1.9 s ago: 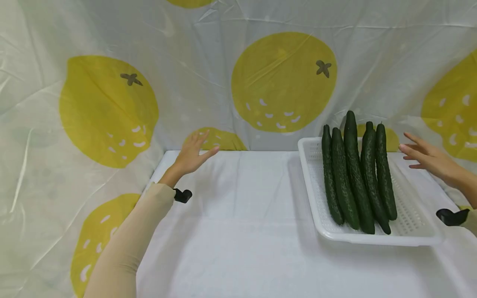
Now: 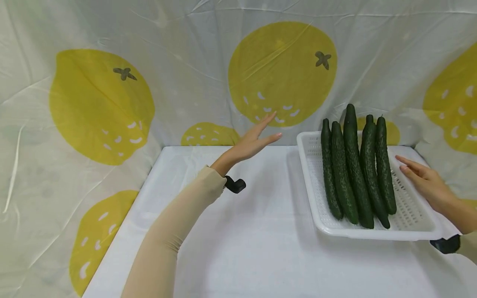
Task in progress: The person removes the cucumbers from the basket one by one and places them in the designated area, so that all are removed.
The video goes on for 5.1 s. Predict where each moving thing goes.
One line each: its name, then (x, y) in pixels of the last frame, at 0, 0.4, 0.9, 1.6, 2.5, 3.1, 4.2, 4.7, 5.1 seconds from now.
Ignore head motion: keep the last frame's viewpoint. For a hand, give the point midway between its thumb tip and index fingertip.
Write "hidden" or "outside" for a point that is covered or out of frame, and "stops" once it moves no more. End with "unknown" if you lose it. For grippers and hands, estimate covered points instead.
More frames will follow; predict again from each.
dark green cucumber: (341, 174) (341, 174) (341, 174) (341, 174) (341, 174) (342, 174) (343, 173) (346, 168) (344, 163)
left hand: (275, 122) (298, 118) (315, 115) (329, 131) (342, 149) (345, 154) (347, 153) (348, 146) (343, 140)

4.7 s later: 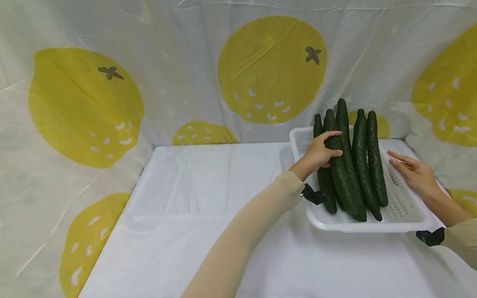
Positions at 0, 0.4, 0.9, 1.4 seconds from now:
dark green cucumber: (338, 164) (335, 159) (330, 155) (316, 149)
left hand: (339, 142) (334, 136) (328, 131) (311, 124)

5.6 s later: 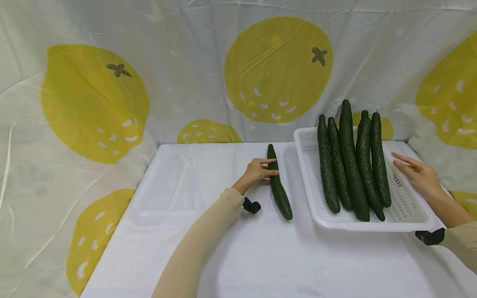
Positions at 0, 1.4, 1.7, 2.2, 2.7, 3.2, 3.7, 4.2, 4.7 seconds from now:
left hand: (274, 166) (278, 141) (289, 134) (313, 131) (327, 135) (331, 138) (330, 141) (331, 147) (327, 148)

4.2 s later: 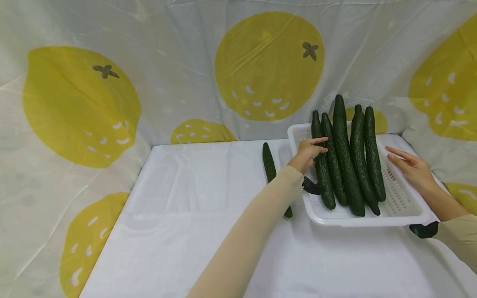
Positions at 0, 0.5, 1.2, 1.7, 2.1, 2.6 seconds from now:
dark green cucumber: (321, 161) (322, 162) (322, 161) (327, 155) (332, 149) (331, 142)
left hand: (325, 144) (321, 145) (322, 144) (327, 135) (330, 128) (327, 122)

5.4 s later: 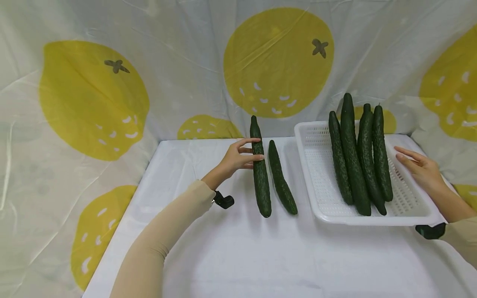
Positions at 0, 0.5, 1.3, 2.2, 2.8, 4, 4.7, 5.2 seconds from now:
dark green cucumber: (259, 167) (260, 175) (263, 179) (265, 180) stops
left hand: (257, 148) (257, 157) (260, 163) (265, 165) (264, 166) (283, 128) (335, 130) (354, 141)

